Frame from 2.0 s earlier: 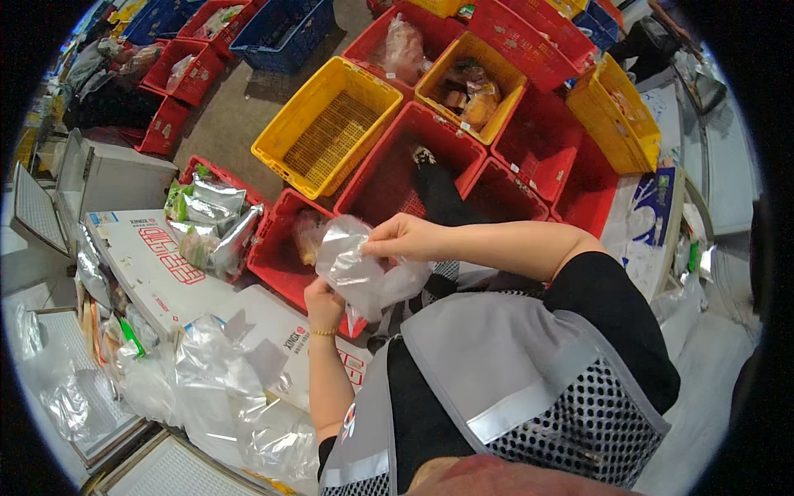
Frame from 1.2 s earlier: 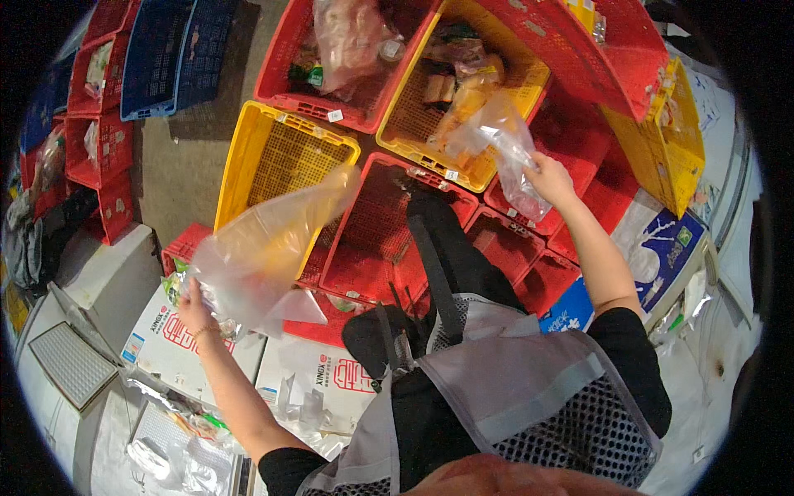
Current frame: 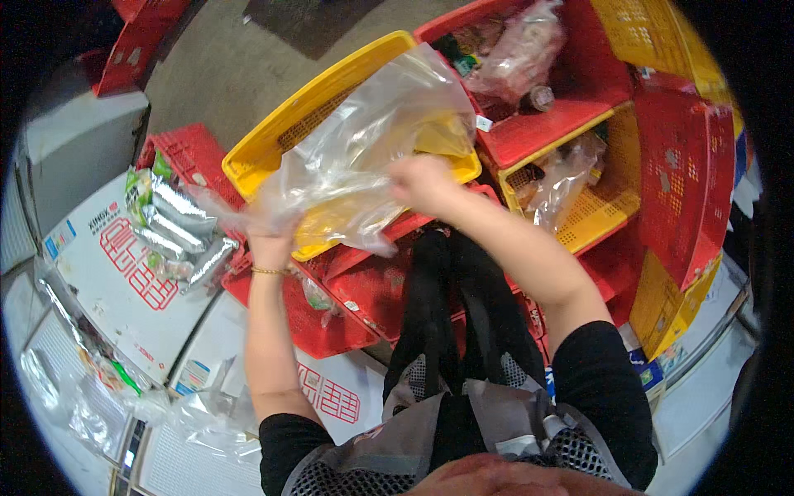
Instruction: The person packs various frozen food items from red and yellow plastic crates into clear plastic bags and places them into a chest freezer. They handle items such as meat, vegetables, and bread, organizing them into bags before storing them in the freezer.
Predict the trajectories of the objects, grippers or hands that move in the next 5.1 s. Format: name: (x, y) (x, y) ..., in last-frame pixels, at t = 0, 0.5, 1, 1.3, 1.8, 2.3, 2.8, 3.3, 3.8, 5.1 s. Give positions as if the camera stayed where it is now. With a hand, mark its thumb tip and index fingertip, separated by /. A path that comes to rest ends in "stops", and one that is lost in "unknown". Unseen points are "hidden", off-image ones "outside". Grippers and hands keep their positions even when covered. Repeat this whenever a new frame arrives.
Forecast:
clear plastic bag: (360, 155) (354, 183) (327, 173) (372, 170) (377, 149) (310, 134) (336, 162) (353, 146) (356, 148) (380, 147)
large bagged pink meat: (516, 56) (516, 56) (516, 56) (513, 72) (542, 96) (392, 148) (386, 127) (372, 136) stops
left hand: (299, 217)/(290, 227) (323, 219)/(307, 193) (321, 198)/(313, 190) (327, 177)/(324, 174) (333, 158)/(318, 154) (283, 154)/(283, 143) (376, 249)/(376, 231) (329, 220)/(334, 220) (321, 221)/(329, 221) (290, 210)/(272, 204)
right hand: (393, 189)/(399, 183) (430, 177)/(424, 174) (532, 33)/(521, 17) (555, 59)/(538, 37) (610, 118)/(609, 115) (462, 201)/(453, 196) (377, 157)/(374, 149) (401, 167)/(395, 147) (375, 167)/(386, 158) (474, 58)/(484, 57)

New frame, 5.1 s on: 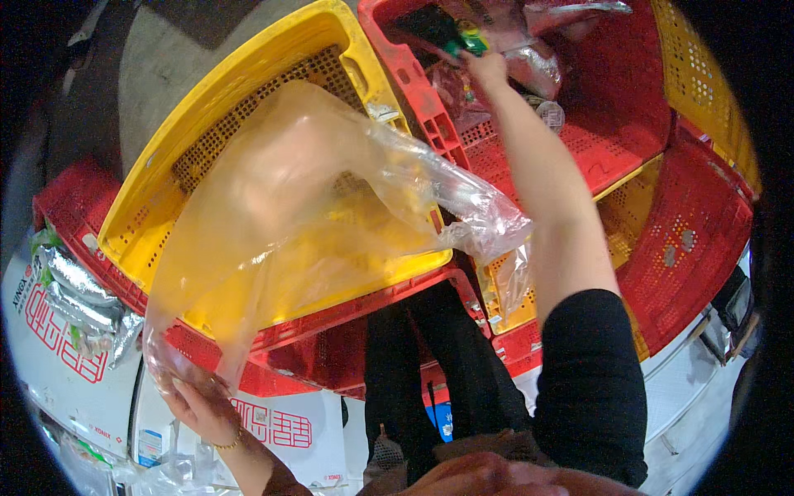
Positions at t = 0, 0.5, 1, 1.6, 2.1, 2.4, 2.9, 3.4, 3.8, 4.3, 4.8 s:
clear plastic bag: (292, 217) (234, 232) (248, 208) (275, 199) (242, 212) (213, 237) (257, 209) (274, 219) (220, 236) (261, 199) (270, 187)
green and yellow chicken pack: (457, 31) (517, 442) (192, 234) hidden hidden hidden hidden hidden hidden hidden hidden
red meat pack with yellow label: (457, 93) (457, 93) (457, 93) (483, 81) (572, 94) (444, 151) (247, 222) stops
small clear jar: (547, 115) (547, 115) (547, 115) (547, 115) (547, 115) (547, 115) (547, 115) (538, 106) (364, 191) (217, 191) (217, 191)
silver foil meat pouch: (577, 12) (577, 12) (577, 12) (577, 12) (577, 12) (577, 12) (577, 12) (577, 12) (577, 12) (577, 12) (561, 21)
left hand: (173, 377)/(151, 354) (114, 338)/(129, 286) (166, 334)/(137, 300) (212, 341)/(204, 316) (137, 315)/(120, 276) (141, 320)/(127, 275) (197, 312)/(166, 276) (216, 332)/(156, 293) (146, 345)/(131, 282) (179, 352)/(156, 298) (211, 332)/(175, 301)
right hand: (459, 46)/(473, 45) (674, 433)/(682, 377) (302, 274)/(305, 261) (464, 119)/(465, 112) (599, 156)/(593, 138) (351, 476)/(357, 437) (493, 104)/(516, 104) (529, 113)/(563, 98) (389, 253)/(384, 134) (383, 101)/(382, 83) (612, 32)/(608, 23)

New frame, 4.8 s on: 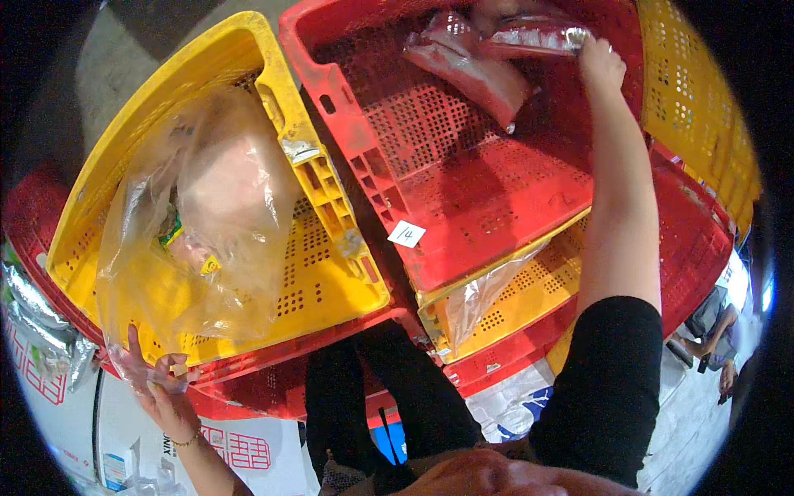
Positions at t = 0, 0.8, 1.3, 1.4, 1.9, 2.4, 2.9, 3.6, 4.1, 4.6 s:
clear plastic bag: (198, 223) (105, 257) (172, 256) (174, 254) (215, 239) (206, 245) (126, 314) (171, 253) (219, 206) (222, 223)
silver foil meat pouch: (533, 37) (170, 322) (194, 259) stops
silver foil meat pouch: (471, 74) (471, 74) (471, 74) (471, 74) (471, 74) (485, 79) outside (198, 204) stops
left hand: (147, 381)/(113, 344) (74, 388)/(63, 333) (123, 384)/(94, 347) (123, 382)/(95, 344) (156, 370)/(114, 336) (122, 398)/(102, 343) (70, 377)/(67, 315) (167, 358)/(144, 312) (295, 298)/(273, 280) (298, 307)/(278, 308)
right hand: (590, 51)/(587, 41) (267, 379)/(261, 371) (289, 306)/(290, 296) (320, 302)/(321, 292) (489, 119)/(517, 121) (517, 120)/(518, 120) (629, 494)/(657, 448) (320, 316)/(316, 290) (480, 77)/(493, 56) (485, 26)/(479, 16)

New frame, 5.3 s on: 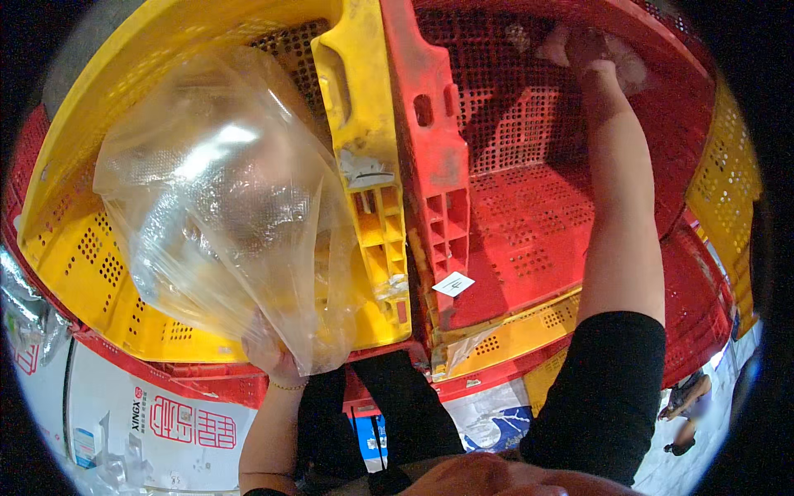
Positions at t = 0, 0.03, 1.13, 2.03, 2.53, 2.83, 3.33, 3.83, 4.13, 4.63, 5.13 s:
clear plastic bag: (230, 205) (230, 206) (109, 361) (136, 283) (133, 381) (133, 484) (115, 346) (110, 326) (103, 325) (130, 299) (139, 273)
bag of white buns: (595, 56) (597, 57) outside (157, 202) (157, 202) (151, 248) (173, 176) (171, 161) (169, 165) (207, 156) (187, 161)
left hand: (298, 322)/(268, 307) (299, 323)/(269, 307) (107, 399)/(63, 347) (136, 372)/(127, 345) (107, 397)/(117, 389) (149, 489)/(132, 471) (151, 346)/(134, 315) (98, 320)/(126, 299) (93, 307)/(136, 282) (103, 257)/(129, 264) (163, 327)/(153, 307)

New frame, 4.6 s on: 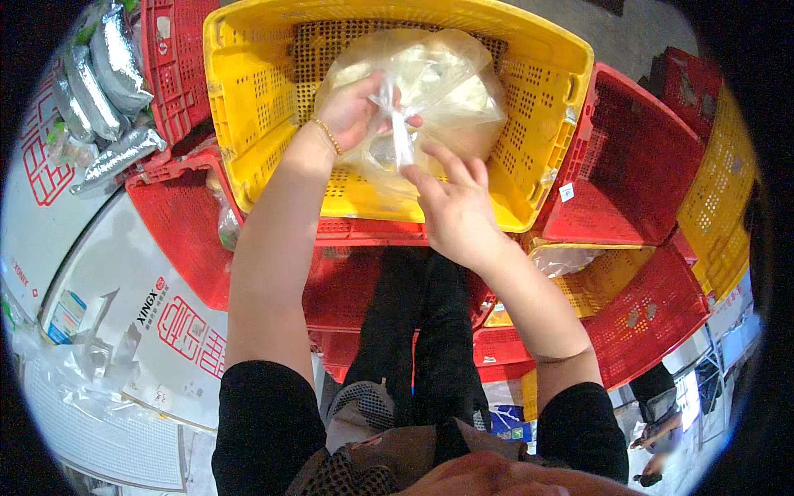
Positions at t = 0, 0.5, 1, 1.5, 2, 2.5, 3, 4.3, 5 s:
clear plastic bag: (409, 105) (406, 100) (398, 108) (403, 106) (407, 101) (411, 97) (422, 93) (421, 102) (446, 114)
bag of white buns: (422, 77) (387, 73) (399, 83) (384, 91) (395, 81) (391, 77) (402, 71) (405, 77) (438, 97)
left hand: (377, 72)/(405, 90) (426, 137)/(431, 120) (397, 140)/(384, 142) (401, 103)/(410, 93) (448, 115)/(444, 100) (419, 119)/(430, 115) (397, 121)/(405, 108) (403, 361)/(407, 349) (385, 361)/(390, 344)
right hand: (433, 205)/(410, 172) (425, 90)/(426, 91) (487, 110)/(496, 109) (514, 109)/(517, 100) (500, 83)/(512, 85) (450, 107)/(436, 85) (433, 106)/(427, 103) (396, 122)/(406, 119) (423, 210)/(429, 185)

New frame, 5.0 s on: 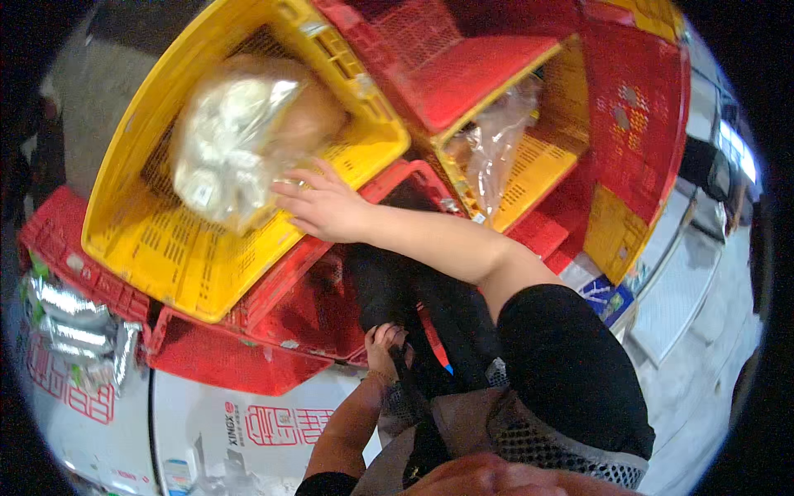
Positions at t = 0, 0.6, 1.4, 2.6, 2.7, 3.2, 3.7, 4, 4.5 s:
clear plastic bag: (499, 143) (505, 153) (574, 267) (548, 271) (541, 276) (527, 274) (545, 253) (598, 231) (533, 258)
left hand: (410, 347)/(404, 329) (404, 340)/(402, 325) (563, 212)/(574, 161) (535, 223)/(519, 246) (513, 262)/(503, 256) (487, 278)/(467, 270) (503, 298)/(498, 292) (555, 294)/(551, 288) (312, 286)/(279, 280)
right hand: (298, 221)/(280, 202) (510, 200)/(516, 193) (583, 297)/(570, 289) (568, 273)/(546, 279) (562, 273)/(539, 280) (542, 269)/(528, 274) (551, 263)/(570, 240) (566, 307)/(577, 274) (617, 229)/(618, 228)

